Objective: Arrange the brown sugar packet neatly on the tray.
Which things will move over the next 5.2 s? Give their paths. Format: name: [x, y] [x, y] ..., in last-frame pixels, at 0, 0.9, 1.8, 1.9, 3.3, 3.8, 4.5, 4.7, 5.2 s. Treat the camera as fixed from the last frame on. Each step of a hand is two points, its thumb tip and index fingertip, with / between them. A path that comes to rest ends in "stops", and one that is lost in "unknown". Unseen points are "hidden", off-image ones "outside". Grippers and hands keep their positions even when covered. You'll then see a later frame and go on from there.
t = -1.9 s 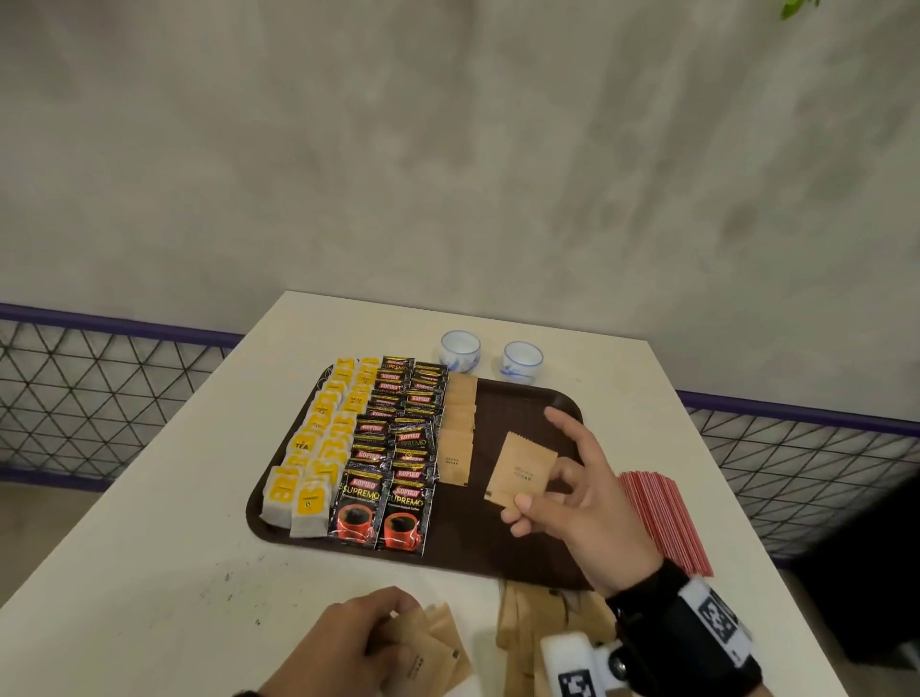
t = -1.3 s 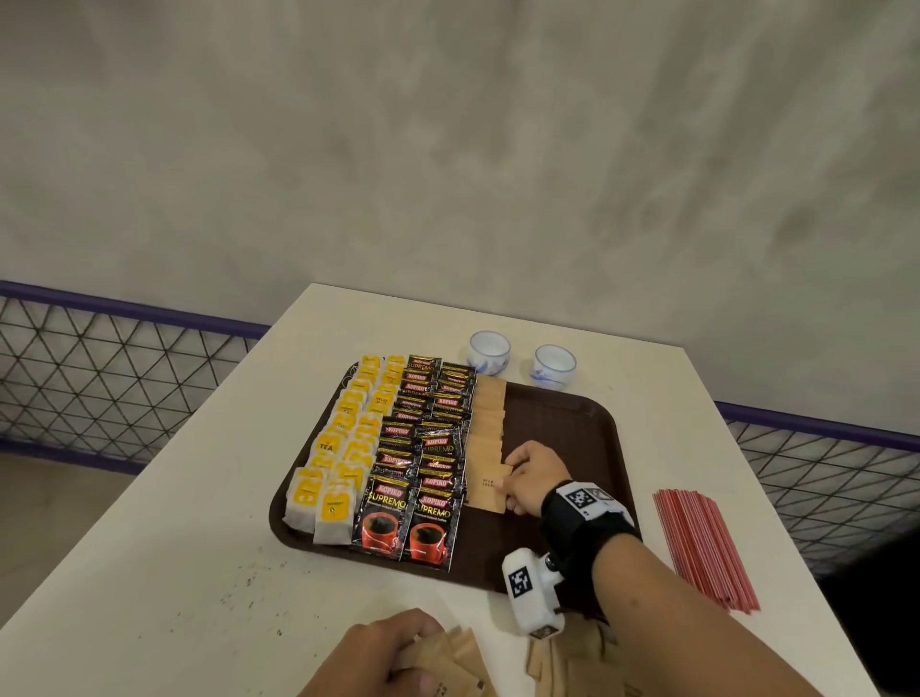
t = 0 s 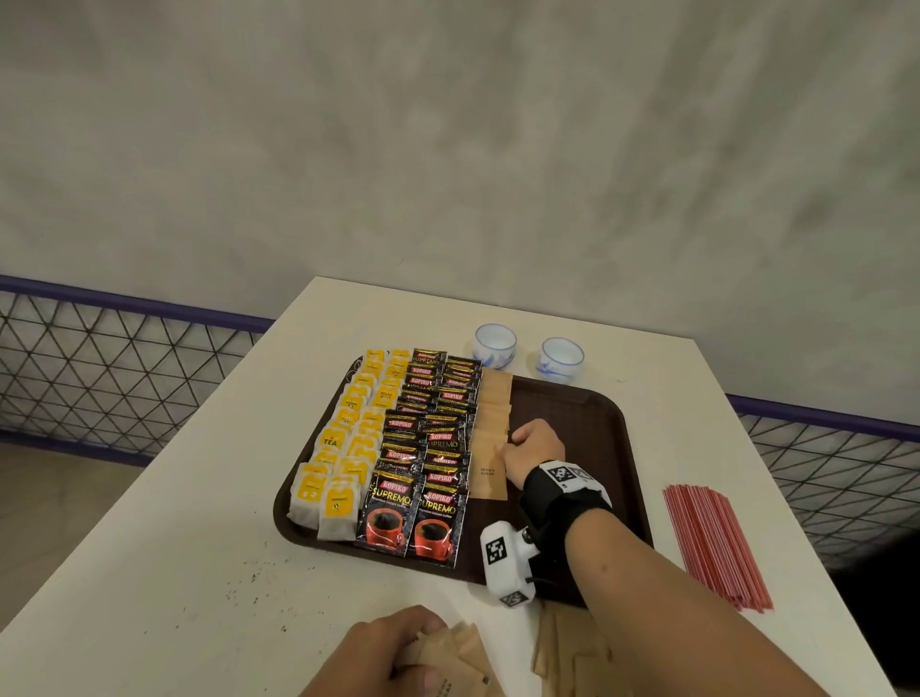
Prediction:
bunch of brown sugar packets: [454, 662] [455, 661] [453, 659] [454, 660] [426, 595] [428, 591] [450, 590] [426, 600] [412, 610]
brown sugar packet: hidden hidden hidden hidden hidden hidden [459, 546] [489, 535] [511, 509]
left hand: [446, 655]/[469, 646] [446, 659]/[470, 628] [453, 671]/[459, 633] [446, 663]/[464, 629] [419, 580]/[433, 561] [423, 574]/[437, 556] [433, 580]/[459, 515] [414, 583]/[435, 533] [401, 592]/[411, 569]
right hand: [502, 443]/[517, 438] [515, 449]/[519, 432] [515, 438]/[511, 429] [514, 439]/[511, 428] [510, 505]/[515, 492] [506, 495]/[511, 478] [473, 554]/[468, 541] [504, 536]/[501, 525] [530, 525]/[526, 481]

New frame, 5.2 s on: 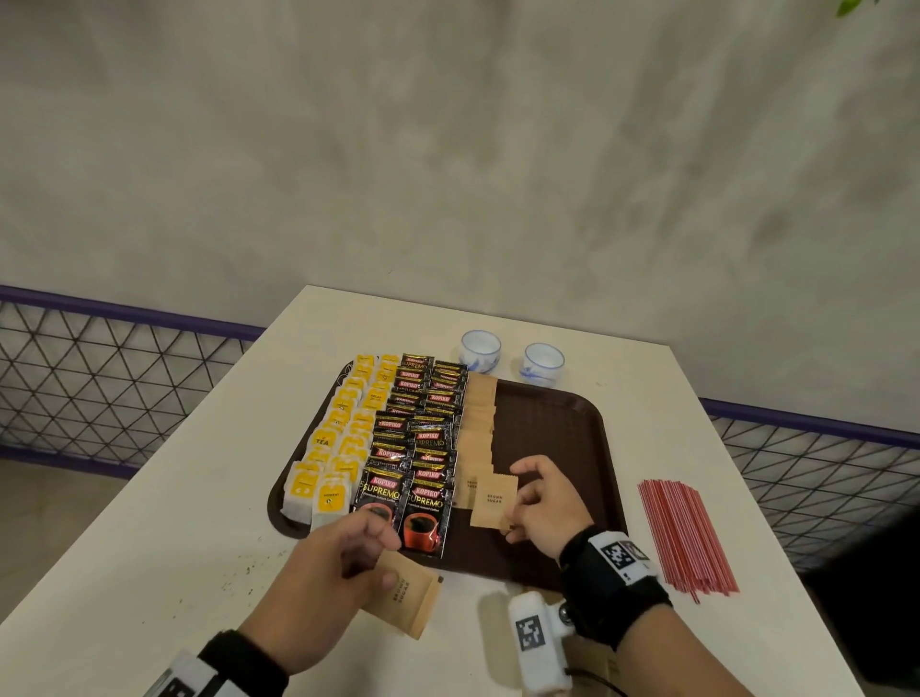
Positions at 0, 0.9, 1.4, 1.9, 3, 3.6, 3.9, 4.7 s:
bunch of brown sugar packets: [401, 592] [431, 584] hidden hidden hidden hidden hidden hidden
brown sugar packet: [494, 500] [474, 492] [474, 492] hidden hidden hidden hidden hidden
brown sugar packet: hidden hidden [491, 522] [473, 511] [473, 514] [473, 514] [473, 514] hidden
brown sugar packet: hidden hidden hidden hidden hidden [595, 571] [525, 531] [468, 525]
brown sugar packet: hidden hidden hidden hidden hidden [437, 620] [398, 599] [362, 579]
left hand: [391, 576]/[401, 554] [420, 578]/[412, 531] [421, 542]/[405, 512] [412, 546]/[402, 519] [541, 646]/[566, 657] [410, 597]/[443, 600] [365, 600]/[390, 596] [332, 582]/[354, 574]
right hand: [512, 517]/[508, 475] [450, 544]/[444, 513] [506, 524]/[509, 498] [488, 509]/[497, 485] outside/[605, 630] [606, 566]/[592, 552] [546, 525]/[533, 504] [486, 509]/[482, 499]

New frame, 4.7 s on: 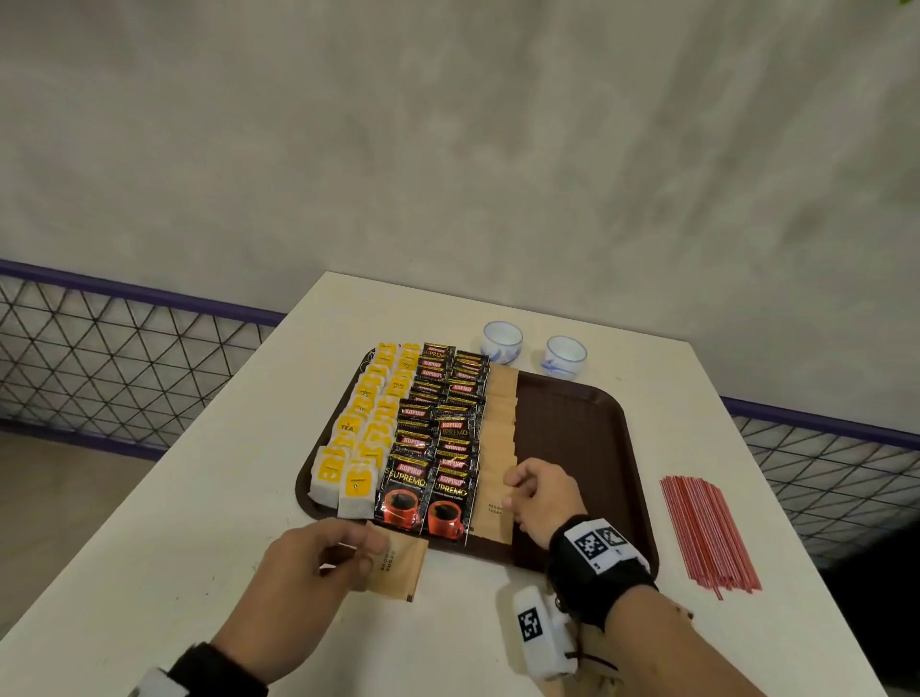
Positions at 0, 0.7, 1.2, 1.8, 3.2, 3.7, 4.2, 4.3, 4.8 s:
brown sugar packet: [394, 563] [456, 566] [485, 557] [513, 526] [488, 525] [490, 526] stops
left hand: [364, 565]/[388, 559] [433, 563]/[432, 542] [470, 587]/[453, 539] [494, 551]/[490, 499] [423, 553]/[431, 531] [453, 561]/[459, 537] [446, 558]/[448, 534] [440, 560]/[451, 536] [617, 688]/[589, 614]
right hand: [510, 499]/[506, 490] [470, 538]/[456, 510] [508, 553]/[505, 535] [538, 544]/[542, 489] [498, 527]/[502, 502] [491, 508]/[524, 490] [502, 500]/[533, 478] [542, 492]/[566, 469] outside/[632, 608]

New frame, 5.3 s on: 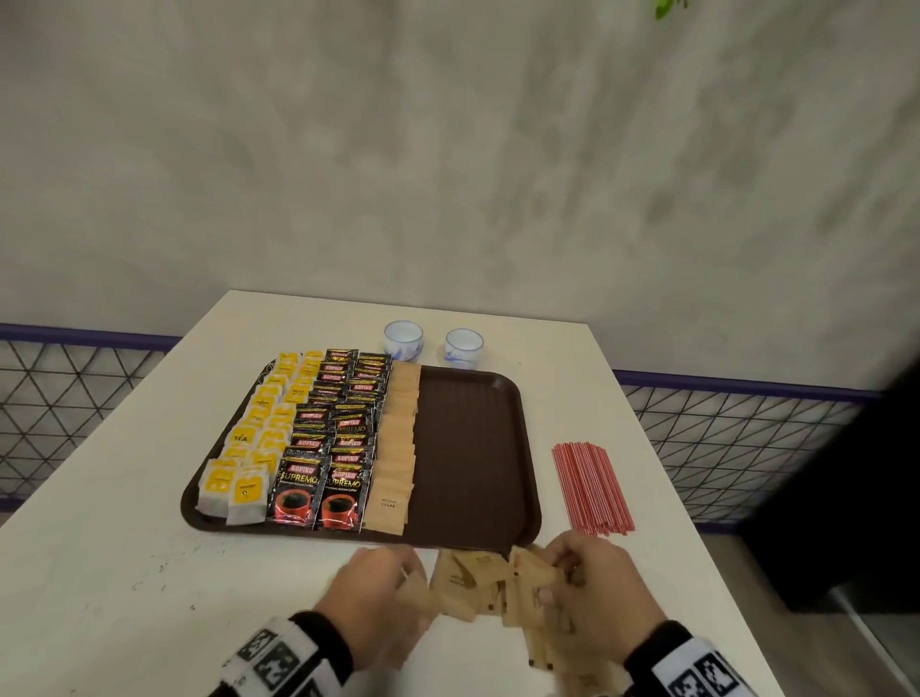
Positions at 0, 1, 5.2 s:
brown sugar packet: [538, 586] [527, 506] [432, 366]
brown sugar packet: [415, 598] [436, 529] [434, 387]
left hand: [425, 602]/[431, 587] [417, 498]/[439, 490] [344, 518]/[313, 516]
right hand: [555, 591]/[541, 580] [547, 514]/[555, 509] [442, 386]/[447, 377]

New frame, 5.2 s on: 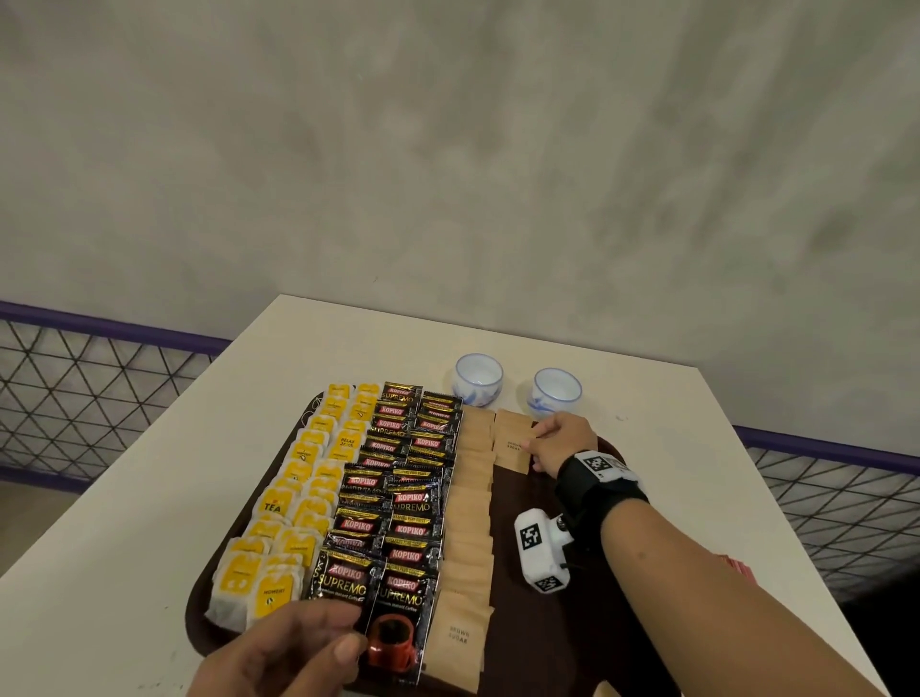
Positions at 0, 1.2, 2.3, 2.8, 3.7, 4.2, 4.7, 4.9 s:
brown sugar packet: hidden hidden outside outside [576, 500] [517, 456] stops
brown sugar packet: hidden hidden outside outside [399, 633] [368, 634] [358, 626] [361, 629]
left hand: outside outside outside outside outside/[429, 627] outside/[398, 639] [388, 674]/[373, 614] outside/[381, 617]
right hand: [523, 445]/[531, 436] outside outside outside/[644, 666] [585, 529]/[571, 505] [528, 482]/[518, 492] [519, 472]/[526, 482] [525, 474]/[531, 471]

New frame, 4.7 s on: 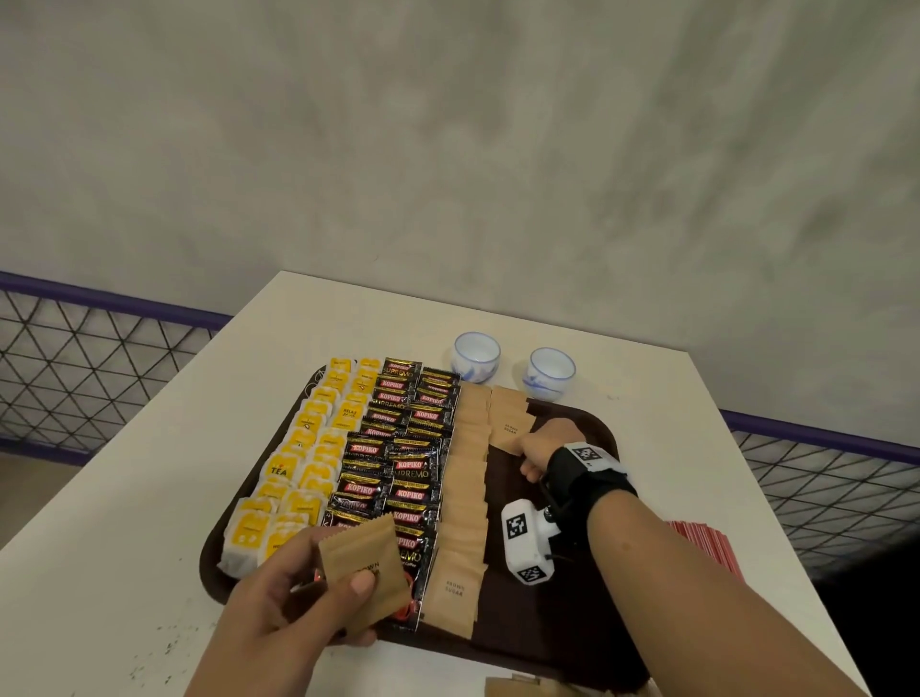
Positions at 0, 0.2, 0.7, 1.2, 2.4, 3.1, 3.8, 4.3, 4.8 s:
brown sugar packet: [365, 572] [369, 573] [379, 569] [440, 532] [511, 441] stops
left hand: [397, 604]/[380, 558] [375, 675]/[388, 560] [402, 620]/[392, 558] [449, 591]/[436, 538] [381, 610]/[383, 595] outside/[556, 662] outside outside outside
right hand: [514, 445]/[520, 454] [519, 446]/[525, 444] [520, 438]/[526, 440] [452, 531]/[445, 516] [533, 431]/[552, 424] outside outside outside outside

